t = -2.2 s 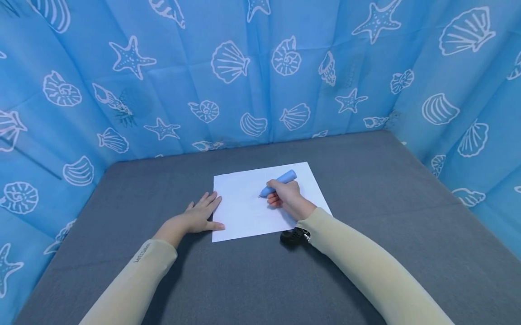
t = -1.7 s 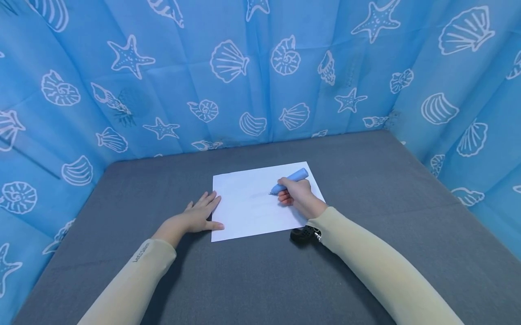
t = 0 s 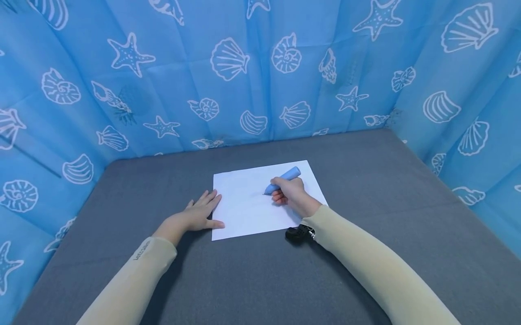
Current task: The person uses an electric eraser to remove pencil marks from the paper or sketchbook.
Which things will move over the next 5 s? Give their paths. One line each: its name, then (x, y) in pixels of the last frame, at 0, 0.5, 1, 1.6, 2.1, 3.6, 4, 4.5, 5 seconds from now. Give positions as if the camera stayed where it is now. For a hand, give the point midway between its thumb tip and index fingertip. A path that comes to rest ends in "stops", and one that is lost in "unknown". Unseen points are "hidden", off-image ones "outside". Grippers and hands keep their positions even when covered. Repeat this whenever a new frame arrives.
blue electric eraser: (282, 180) (283, 179) (284, 179) (276, 181) (273, 181) (271, 182) (273, 181) (280, 178) (289, 171)
right hand: (277, 186) (277, 182) (279, 184) (270, 187) (268, 187) (267, 187) (267, 187) (274, 182) (282, 173)

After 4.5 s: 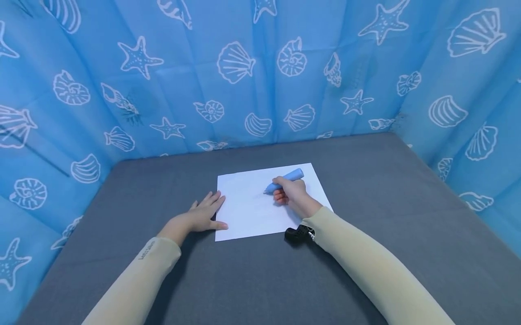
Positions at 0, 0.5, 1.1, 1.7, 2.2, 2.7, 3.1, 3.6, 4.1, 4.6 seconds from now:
blue electric eraser: (284, 181) (293, 173) (306, 172) (308, 174) stops
right hand: (278, 184) (286, 175) (300, 177) (304, 179) stops

